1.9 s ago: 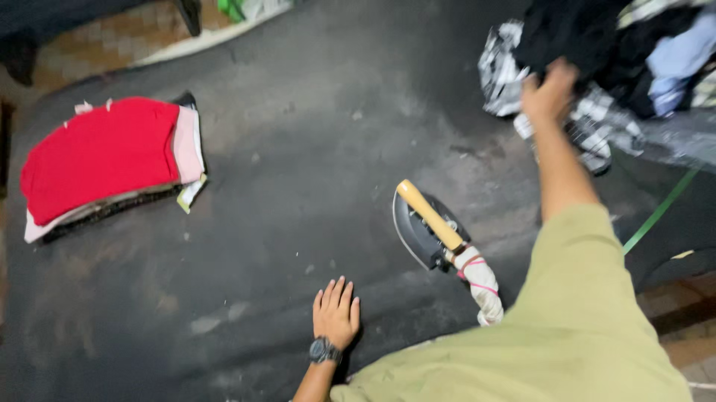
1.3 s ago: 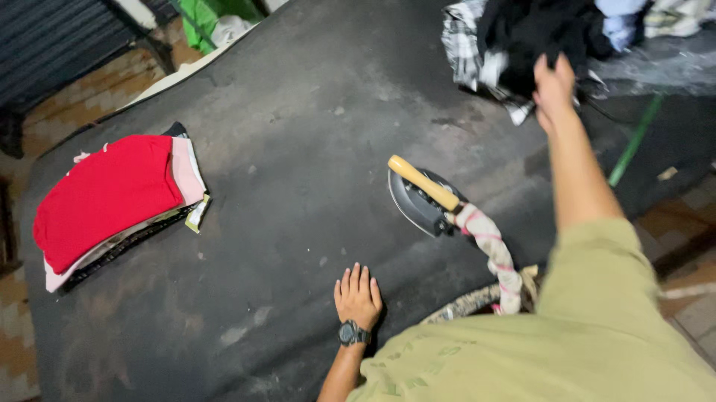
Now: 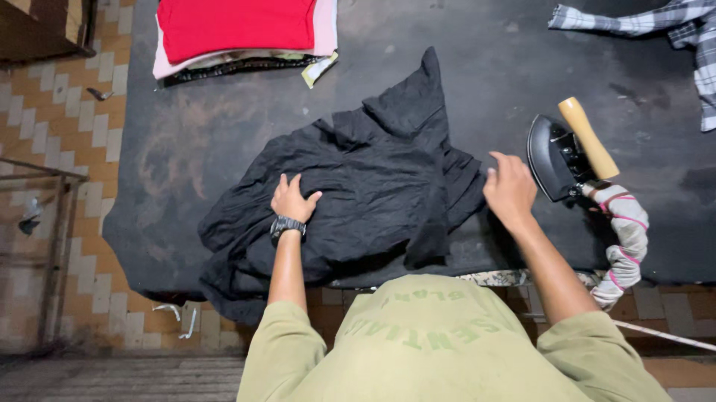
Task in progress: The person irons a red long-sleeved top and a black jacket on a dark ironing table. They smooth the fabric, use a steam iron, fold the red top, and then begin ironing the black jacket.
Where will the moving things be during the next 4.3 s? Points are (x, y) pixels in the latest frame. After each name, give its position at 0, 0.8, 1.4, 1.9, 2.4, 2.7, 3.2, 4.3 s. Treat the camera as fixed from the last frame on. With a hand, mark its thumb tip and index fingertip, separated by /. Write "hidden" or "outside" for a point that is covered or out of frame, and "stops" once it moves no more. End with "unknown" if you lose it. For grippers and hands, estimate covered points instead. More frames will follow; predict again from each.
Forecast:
black jacket: (347, 195) (347, 191) (378, 203) (378, 194) (379, 201) (383, 207) (372, 206) (395, 166)
steam iron with wooden handle: (568, 151) (568, 151) (568, 151) (568, 151) (568, 151) (568, 151) (568, 151) (612, 151)
left hand: (321, 193)/(298, 172) (238, 270)/(239, 259) (239, 108)/(229, 100) (307, 193)/(285, 172) (314, 143)/(309, 140) (313, 158)/(310, 158) (309, 187)/(309, 172) (302, 176)/(291, 172)
right hand: (485, 171)/(487, 158) (610, 148)/(617, 145) (660, 91)/(704, 71) (449, 181)/(460, 174) (427, 129)/(434, 131) (460, 154)/(462, 144) (456, 186)/(462, 177) (613, 144)/(619, 119)

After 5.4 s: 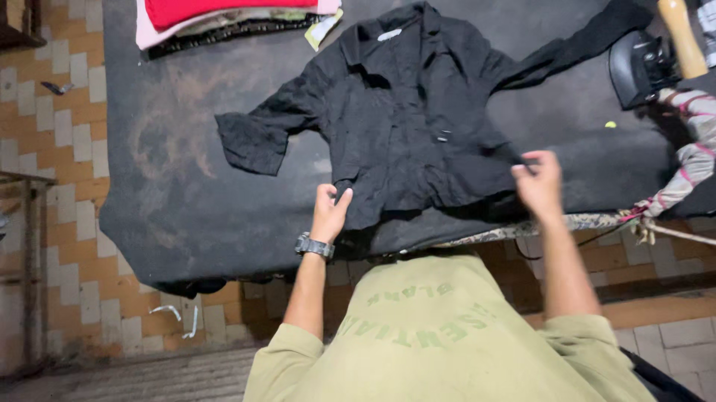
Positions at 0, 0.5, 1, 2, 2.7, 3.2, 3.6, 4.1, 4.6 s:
black jacket: (408, 117) (413, 123) (410, 124) (415, 121) (410, 128) (413, 129) (421, 146) stops
left hand: (355, 194)/(339, 192) (405, 181)/(389, 171) (389, 156)/(385, 155) (423, 152)/(419, 152) (366, 161)/(353, 153) (366, 180)/(355, 182) (369, 213)/(350, 205) (379, 227)/(363, 228) (376, 92)/(364, 99)
right hand: (510, 169)/(522, 156) (464, 153)/(469, 147) (445, 152)/(450, 148) (424, 149)/(423, 143) (471, 159)/(484, 144) (477, 166)/(483, 157) (491, 193)/(510, 177) (500, 215)/(518, 205) (471, 93)/(477, 93)

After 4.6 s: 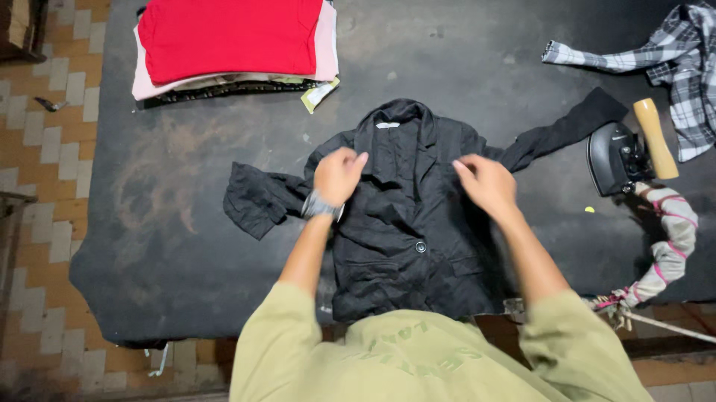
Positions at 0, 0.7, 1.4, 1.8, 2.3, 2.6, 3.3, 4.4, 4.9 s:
left hand: (366, 160)/(354, 164) (353, 123)/(352, 119) (360, 148)/(359, 131) (418, 122)/(417, 113) (422, 110)/(411, 102) (418, 117)/(427, 112) (416, 110)/(410, 96) (361, 143)/(375, 122) (353, 197)/(351, 180)
right hand: (458, 168)/(464, 166) (423, 132)/(431, 126) (442, 135)/(452, 133) (454, 138)/(460, 130) (438, 137)/(439, 131) (436, 117)/(439, 121) (423, 140)/(431, 121) (409, 239)/(407, 224) (458, 256)/(461, 246)

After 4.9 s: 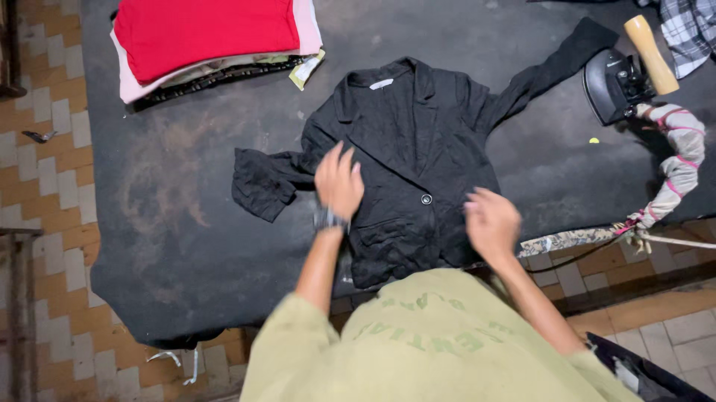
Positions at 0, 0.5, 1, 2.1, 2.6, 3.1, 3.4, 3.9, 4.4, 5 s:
black jacket: (408, 168) (407, 163) (410, 172) (397, 162) (403, 183) (408, 177) (407, 177) (408, 167) stops
left hand: (356, 168)/(350, 151) (361, 245)/(359, 258) (337, 203)/(335, 212) (357, 241)/(345, 251) (364, 266)/(344, 268) (434, 261)/(432, 240) (373, 138)/(366, 131) (344, 82)/(339, 93) (382, 107)/(367, 100) (402, 158)/(390, 141)
right hand: (468, 209)/(470, 199) (488, 220)/(484, 220) (493, 161)/(494, 174) (482, 195)/(485, 215) (487, 239)/(502, 230) (430, 193)/(433, 185) (427, 98)/(429, 94) (404, 67)/(417, 65) (521, 64)/(529, 60) (616, 81)/(644, 68)

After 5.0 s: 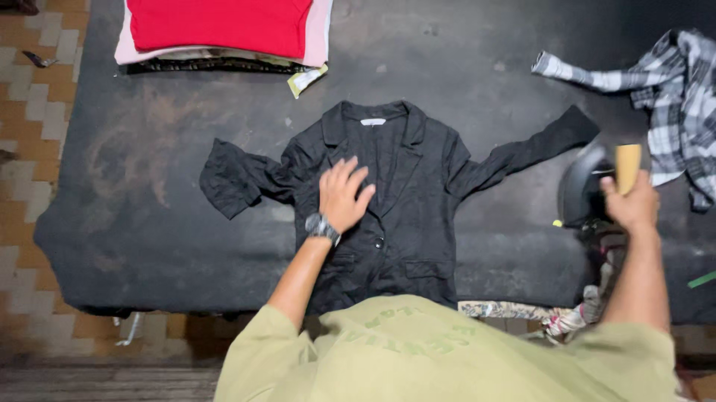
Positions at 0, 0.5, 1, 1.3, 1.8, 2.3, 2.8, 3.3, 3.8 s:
steam iron with wooden handle: (599, 184) (412, 118) (383, 111) (359, 101) (378, 149) (390, 152) (370, 214) (324, 127) (336, 158)
left hand: (376, 192)/(369, 173) (412, 269)/(407, 237) (408, 266)/(405, 239) (407, 266)/(403, 238) (409, 262)/(406, 234) (395, 294)/(403, 272) (320, 137)/(310, 130) (301, 130)/(292, 126) (316, 190)/(303, 202)
right hand: (594, 173)/(622, 169) (407, 111)/(419, 88) (395, 115)/(397, 98) (360, 112)/(361, 86) (385, 168)/(384, 128) (395, 145)/(413, 134) (382, 212)/(389, 191) (339, 133)/(348, 120) (341, 151)/(352, 136)

